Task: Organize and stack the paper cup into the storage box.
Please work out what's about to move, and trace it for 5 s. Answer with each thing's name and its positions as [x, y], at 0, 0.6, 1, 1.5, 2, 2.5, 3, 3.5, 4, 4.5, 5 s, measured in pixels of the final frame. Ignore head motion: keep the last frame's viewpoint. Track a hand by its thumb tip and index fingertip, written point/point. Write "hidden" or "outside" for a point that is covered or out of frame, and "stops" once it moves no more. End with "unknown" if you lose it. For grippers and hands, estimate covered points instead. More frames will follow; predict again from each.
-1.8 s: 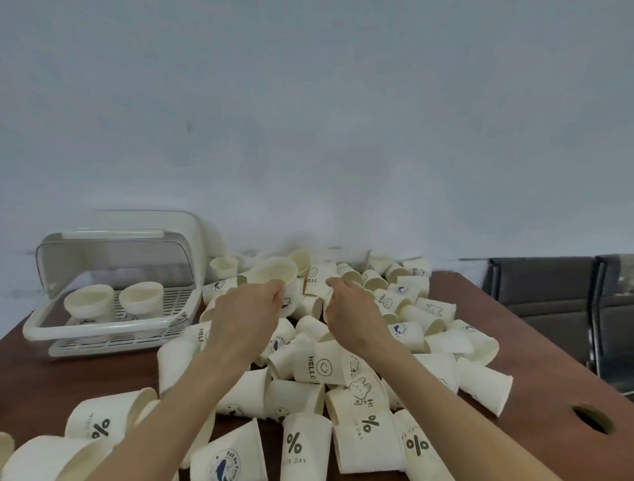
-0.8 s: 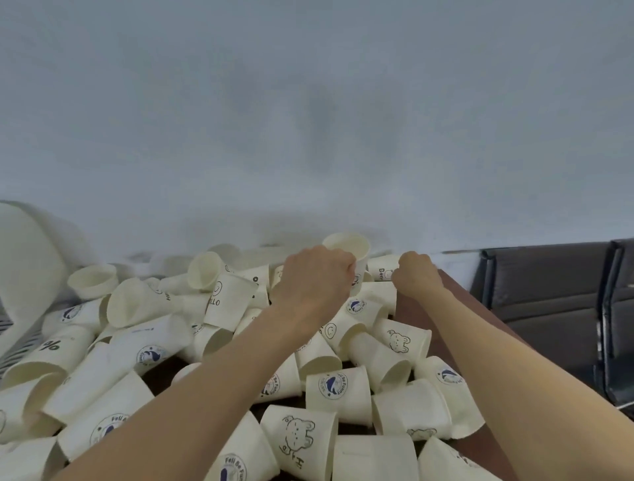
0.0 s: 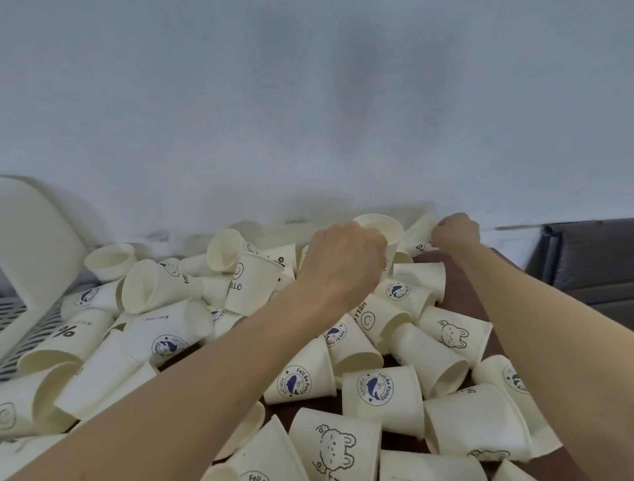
white paper cup with small print: [380, 236] [319, 228] [105, 299] outside outside outside outside outside outside outside outside
white paper cup with black lettering: [419, 236] [378, 211] [173, 306] outside outside outside outside outside outside outside outside
left hand: [378, 240]/[371, 250] [318, 231]/[314, 252] [2, 326]/[51, 347] unknown
right hand: [442, 237]/[437, 238] [409, 209]/[400, 213] [243, 275]/[251, 270] outside outside outside outside outside outside outside outside

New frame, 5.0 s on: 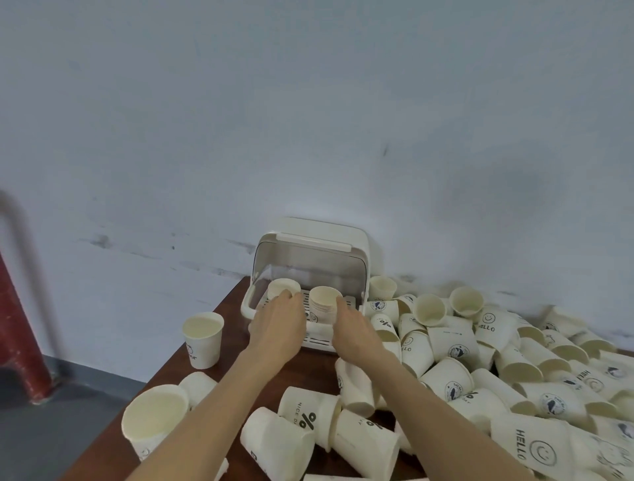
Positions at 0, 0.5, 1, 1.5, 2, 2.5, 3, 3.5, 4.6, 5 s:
paper cup with blue whale logo: outside outside outside outside [438, 464] [448, 447] [473, 430] [506, 389] [501, 355] [481, 347]
white paper cup with black doodle: [430, 309] [430, 309] [430, 309] [430, 309] [430, 309] [430, 309] [430, 309] [431, 308] [442, 286] [411, 301]
left hand: [296, 305]/[301, 298] [324, 366]/[332, 350] [364, 442]/[376, 425] [361, 452]/[374, 433] [415, 442]/[435, 410] [430, 419]/[454, 390] [427, 393]/[442, 376] [449, 321]/[446, 324] [454, 289]/[452, 298] [430, 295]/[419, 302]
right hand: [344, 328]/[337, 301] [409, 387]/[397, 356] outside outside [477, 471]/[466, 464] [491, 456]/[481, 453] [521, 445]/[508, 441] [547, 387]/[537, 395] [542, 355]/[534, 366] [521, 350]/[510, 363]

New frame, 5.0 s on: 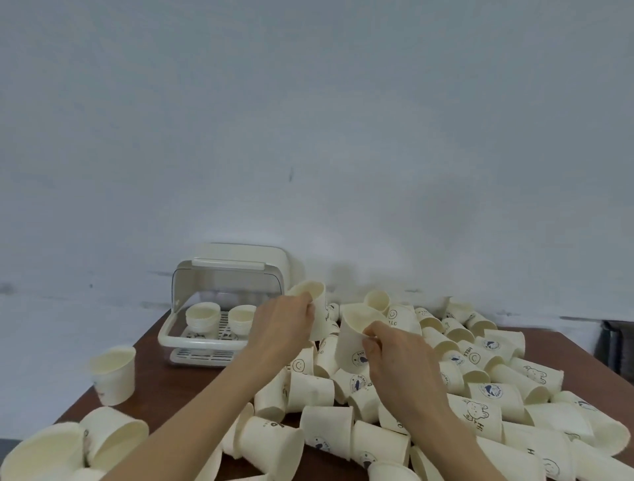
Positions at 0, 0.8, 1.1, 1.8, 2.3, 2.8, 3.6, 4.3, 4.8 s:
paper cup with blue whale logo: [357, 336] [288, 346] [267, 324] [241, 302] [242, 320] stops
white paper cup with black doodle: [311, 306] [242, 346] [203, 337] [173, 316] [186, 287] [205, 299] [203, 310] stops
left hand: [310, 298]/[307, 305] [235, 343]/[228, 357] [193, 329]/[197, 337] [156, 309]/[156, 324] [168, 282]/[167, 298] [181, 308]/[191, 300] [189, 330]/[197, 301] [194, 383]/[208, 369] outside
right hand: [369, 332]/[366, 344] [294, 342]/[293, 352] [274, 322]/[273, 335] [245, 300]/[247, 311] [252, 326]/[250, 334] [252, 325]/[250, 326] [254, 331]/[247, 312] [271, 358]/[264, 345] [298, 372]/[289, 353]

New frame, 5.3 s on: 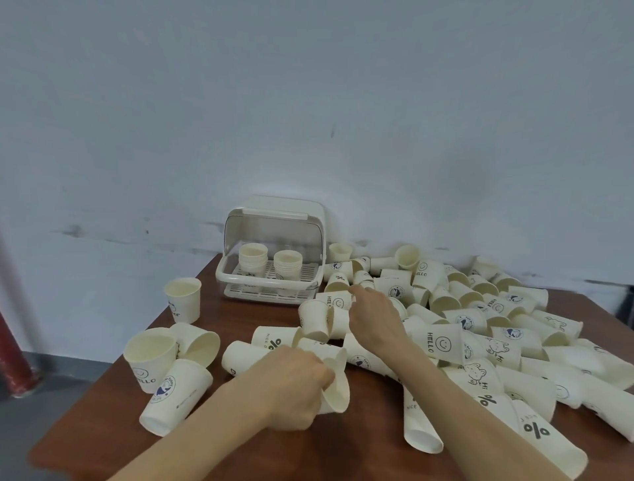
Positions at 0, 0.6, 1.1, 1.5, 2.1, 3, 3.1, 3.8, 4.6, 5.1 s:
white paper cup with HELLO print: [331, 391] [350, 339] [399, 308] [421, 304] [401, 282] [386, 274] [379, 273] [337, 274] [275, 263] [251, 256]
HELLO smiley paper cup: [428, 275] [428, 275] [428, 275] [428, 275] [429, 275] [445, 267] [445, 270] [383, 265] [308, 250] [294, 238]
left hand: [312, 390]/[314, 389] [352, 330]/[348, 333] [402, 306]/[399, 312] [424, 302]/[422, 309] [402, 278]/[403, 282] [386, 270]/[387, 274] [380, 268]/[380, 274] [331, 267]/[332, 276] [269, 254]/[272, 260] [249, 248]/[254, 251]
right hand: [360, 304]/[348, 287] [394, 306]/[384, 291] [458, 311]/[443, 302] [484, 318]/[471, 306] [460, 275]/[453, 273] [467, 260]/[459, 264] [467, 263]/[460, 268] [403, 257]/[396, 257] [320, 245]/[316, 245] [306, 235]/[302, 237]

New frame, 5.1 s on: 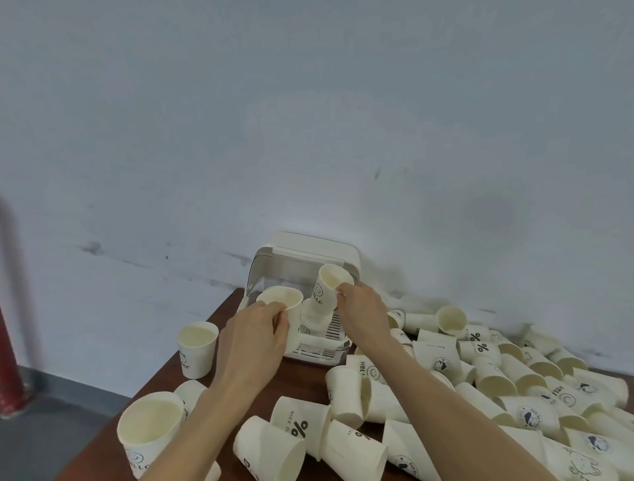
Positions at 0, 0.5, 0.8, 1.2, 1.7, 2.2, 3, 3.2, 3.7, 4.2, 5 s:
white paper cup with HELLO print: [283, 314] [273, 309] [272, 306] [272, 279] [278, 278] [279, 302] [274, 299] stops
HELLO smiley paper cup: [330, 290] [321, 295] [316, 307] stops
paper cup with cartoon animal: [268, 450] [268, 450] [268, 450] [268, 450] [268, 450] [268, 450] [268, 450] [268, 450] [281, 465] [286, 457] [356, 365]
left hand: [284, 308]/[288, 311] [269, 298]/[272, 304] [266, 297]/[269, 306] [268, 277]/[268, 291] [273, 286]/[276, 291] [271, 308]/[275, 304] [290, 321]/[296, 308] [302, 345]/[308, 335] [295, 423]/[309, 433] [276, 443]/[287, 438] [346, 362]/[347, 364]
right hand: [346, 290]/[340, 290] [336, 298]/[329, 301] [335, 306]/[329, 307] [334, 317]/[328, 317] [338, 324]/[327, 319] [335, 321]/[326, 315] [373, 327]/[355, 305] [392, 347]/[373, 317] [397, 372]/[379, 345] [397, 377]/[381, 359] [431, 381]/[411, 357]

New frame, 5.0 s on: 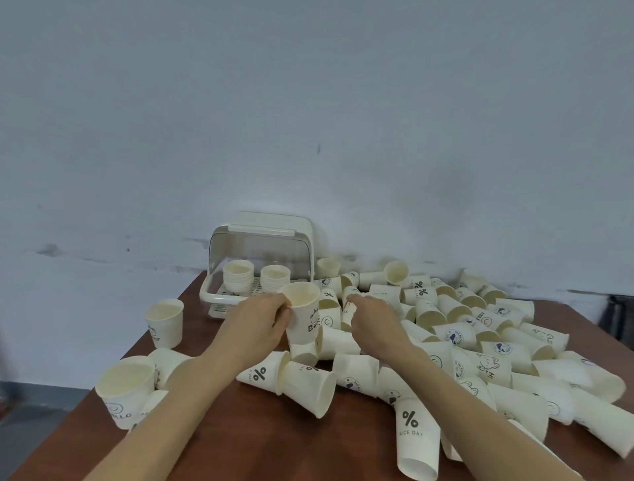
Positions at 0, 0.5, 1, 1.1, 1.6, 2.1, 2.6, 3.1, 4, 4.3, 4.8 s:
paper cup with cartoon animal: [302, 310] [345, 309] [387, 309] [393, 308] [439, 303] [451, 287] [439, 279] [432, 278] [406, 281] [383, 284] [340, 285]
paper cup with blue whale logo: [473, 280] [473, 280] [473, 280] [473, 280] [473, 280] [473, 280] [471, 279] [474, 278] [459, 269] [435, 272] [393, 278]
left hand: [288, 304]/[290, 307] [335, 301]/[333, 307] [384, 297]/[380, 305] [393, 296]/[389, 303] [449, 287]/[441, 295] [465, 267]/[456, 276] [451, 259]/[444, 268] [444, 259]/[437, 268] [420, 262]/[413, 272] [392, 270]/[384, 281] [341, 273]/[337, 286]
right hand: [362, 314]/[349, 299] [404, 313]/[391, 289] [448, 316]/[433, 299] [453, 316]/[438, 300] [499, 318]/[480, 300] [512, 300]/[504, 298] [488, 288]/[483, 281] [493, 282]/[485, 281] [483, 267]/[475, 270] [461, 268]/[453, 270] [414, 271]/[407, 273]

